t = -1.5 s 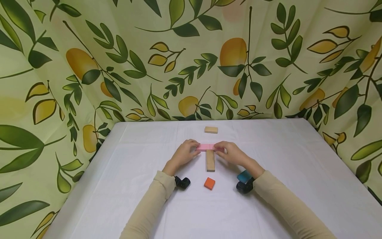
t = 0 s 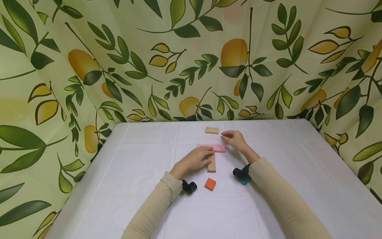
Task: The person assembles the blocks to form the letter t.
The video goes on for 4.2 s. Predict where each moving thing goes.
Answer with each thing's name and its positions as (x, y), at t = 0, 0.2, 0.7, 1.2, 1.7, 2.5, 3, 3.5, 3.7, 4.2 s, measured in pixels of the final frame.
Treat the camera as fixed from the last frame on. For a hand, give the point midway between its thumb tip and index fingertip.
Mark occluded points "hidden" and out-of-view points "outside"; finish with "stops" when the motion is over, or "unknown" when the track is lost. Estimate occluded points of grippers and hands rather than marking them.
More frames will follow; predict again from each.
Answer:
right hand: (224, 137) (224, 135) (222, 134) (220, 131) (218, 130) (220, 132) (220, 132) (219, 133) stops

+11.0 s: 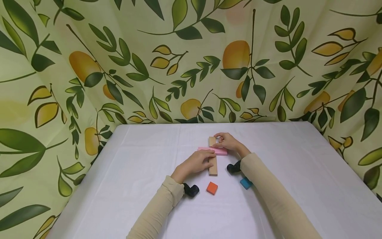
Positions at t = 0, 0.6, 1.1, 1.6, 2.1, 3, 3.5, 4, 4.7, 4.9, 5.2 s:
right hand: (215, 142) (216, 142) (216, 142) (216, 142) (216, 141) (217, 143) (218, 146) (216, 148) (215, 154) (216, 156) (218, 160)

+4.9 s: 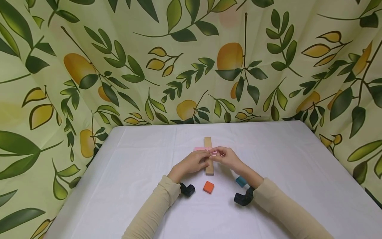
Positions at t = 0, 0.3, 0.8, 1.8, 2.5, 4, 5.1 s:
orange square block: (208, 187) (208, 187) (208, 187) (208, 187) (208, 187) (211, 184) (214, 181)
right hand: (212, 156) (214, 159) (214, 168) (214, 185) (211, 190) (214, 187) (216, 185)

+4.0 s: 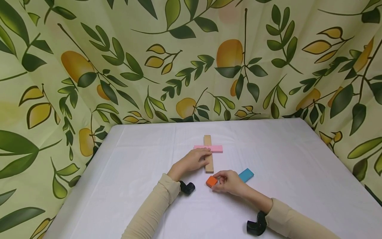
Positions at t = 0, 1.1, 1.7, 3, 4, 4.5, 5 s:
right hand: (214, 185) (216, 183) (216, 182) (216, 181) (225, 180) (232, 180) (241, 178)

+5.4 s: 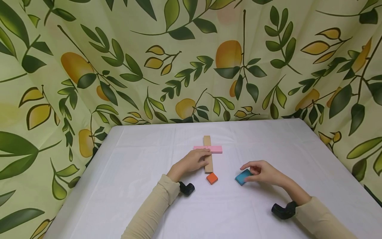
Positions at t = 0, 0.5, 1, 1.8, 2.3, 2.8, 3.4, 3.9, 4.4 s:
blue rectangular block: (244, 177) (244, 177) (244, 176) (244, 176) (241, 176) (238, 177) (235, 178) (232, 179) hidden
right hand: (246, 178) (250, 178) (249, 178) (248, 177) (246, 177) (242, 179) (239, 179) (236, 181) unknown

